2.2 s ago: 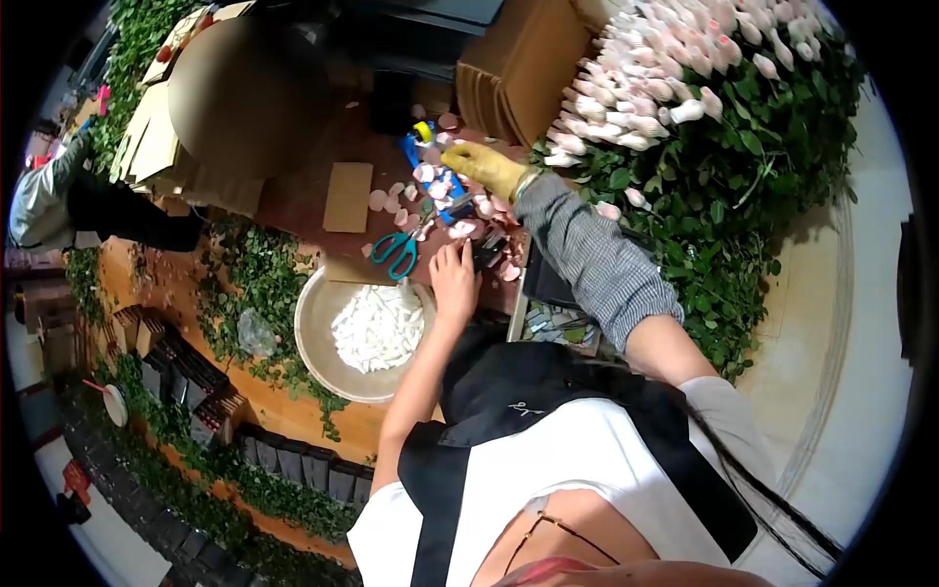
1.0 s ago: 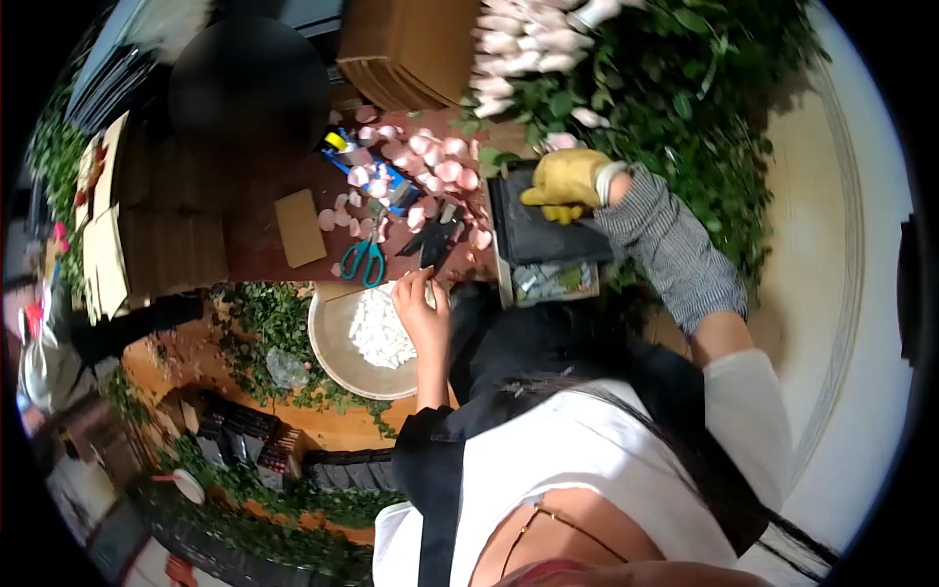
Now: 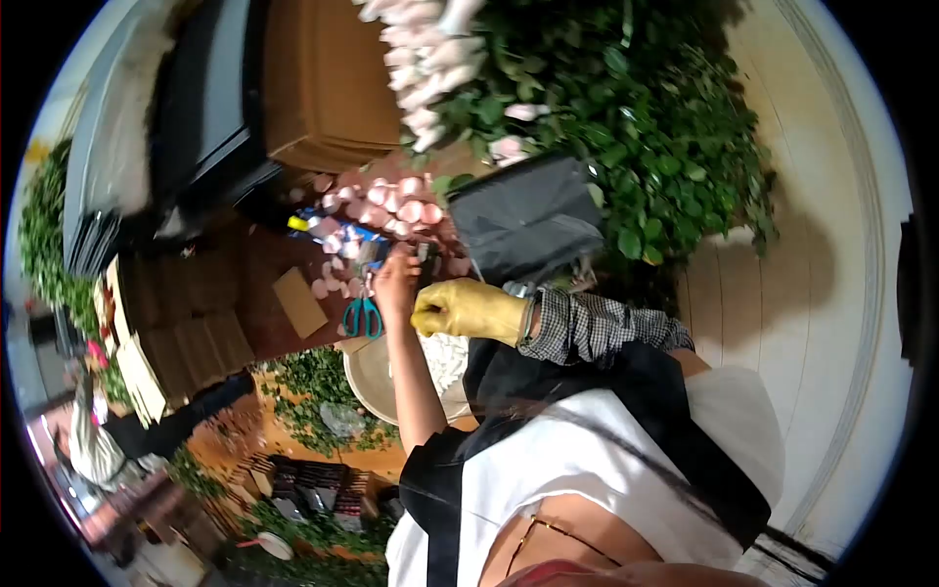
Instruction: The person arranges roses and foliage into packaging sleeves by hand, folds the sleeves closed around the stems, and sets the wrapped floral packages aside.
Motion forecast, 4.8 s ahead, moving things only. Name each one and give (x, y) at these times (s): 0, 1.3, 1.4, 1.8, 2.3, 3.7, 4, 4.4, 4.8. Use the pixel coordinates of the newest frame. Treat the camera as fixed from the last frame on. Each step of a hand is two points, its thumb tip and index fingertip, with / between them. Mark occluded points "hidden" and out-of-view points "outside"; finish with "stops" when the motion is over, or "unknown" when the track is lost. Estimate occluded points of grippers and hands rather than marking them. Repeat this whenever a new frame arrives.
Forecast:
rose bunch wrapped in a black sleeve: (572, 208) (600, 205) (592, 203) (611, 195) (600, 197) (803, 266) (725, 272) (654, 265) (725, 283)
strip of clear tape: (415, 283) (631, 213) (614, 221) hidden hidden hidden hidden hidden hidden
pink rose in a white net cap: (524, 112) (524, 112) (524, 112) (524, 112) (524, 112) (837, 143) (564, 222) (469, 303) hidden
left hand: (399, 251)/(411, 252) (599, 190)/(595, 185) (591, 185)/(590, 176) (578, 207)/(572, 175) (495, 247)/(480, 275) (661, 314)/(680, 262) (677, 355)/(661, 274) (553, 388)/(522, 409) (578, 319)/(578, 314)
right hand: (421, 324)/(428, 325) (661, 236)/(653, 247) (631, 256)/(620, 266) (579, 255)/(582, 248) (602, 252)/(594, 244) (798, 208)/(779, 166) (768, 171)/(745, 129) (725, 176)/(687, 123) (833, 226)/(824, 184)

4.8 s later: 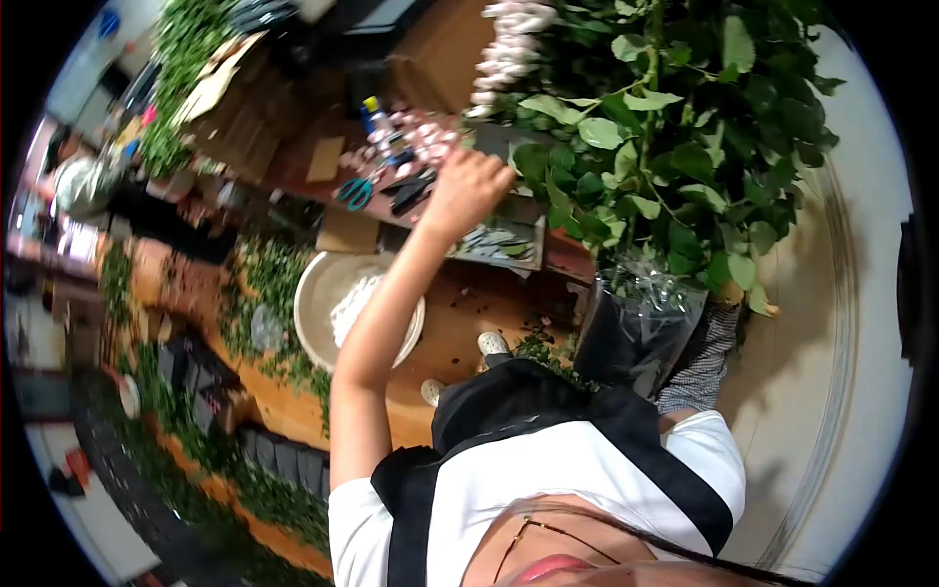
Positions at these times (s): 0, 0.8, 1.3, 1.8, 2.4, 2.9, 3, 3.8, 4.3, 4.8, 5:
rose bunch wrapped in a black sleeve: (651, 286) (642, 257) (306, 424) (329, 552) (409, 536) (407, 537) (407, 537) hidden hidden hidden hidden
left hand: (497, 180)/(499, 176) (577, 302)/(557, 232) (417, 476)/(346, 477) (365, 554)/(374, 556) (433, 531)/(441, 529) (473, 527)/(478, 521) (465, 541)/(469, 537) (410, 410)/(409, 407) (389, 274)/(388, 265) (261, 3)/outside (260, 3)/outside
right hand: (760, 215)/(757, 193) (582, 218)/(571, 204) (312, 367)/(300, 358) (310, 553)/(311, 552) (396, 535)/(393, 529) (357, 473)/(357, 467) (350, 450)/(351, 444) (570, 390)/(573, 382) (545, 227)/(550, 205) (527, 164)/(534, 149) (527, 165)/(536, 149)

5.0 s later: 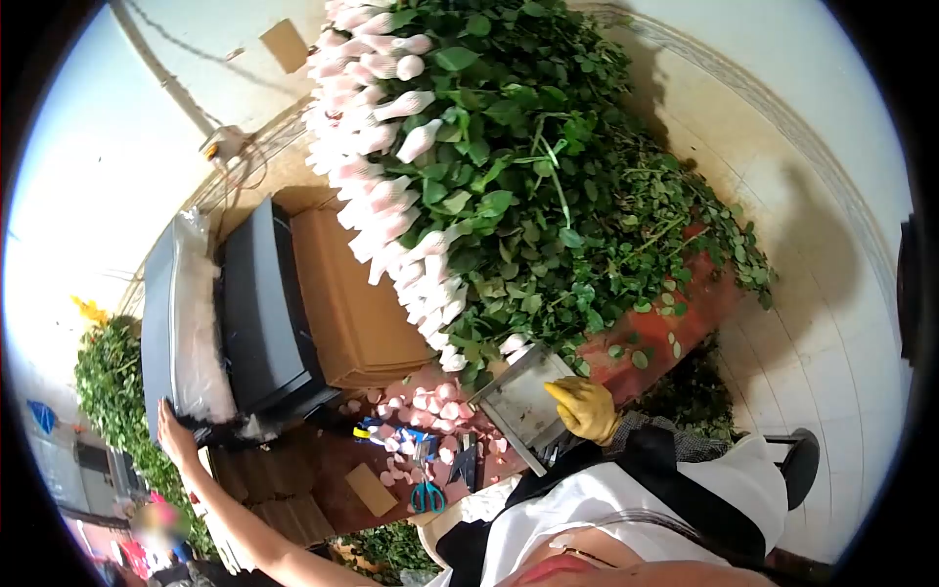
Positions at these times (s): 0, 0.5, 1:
flat black packaging sleeve with clear film: (161, 323) (141, 362) (310, 337)
left hand: (170, 423)/(161, 400) (132, 440)/(115, 420) (418, 398)/(392, 365)
right hand: (559, 404)/(551, 383) (558, 401)/(536, 386) (533, 313)/(493, 280)

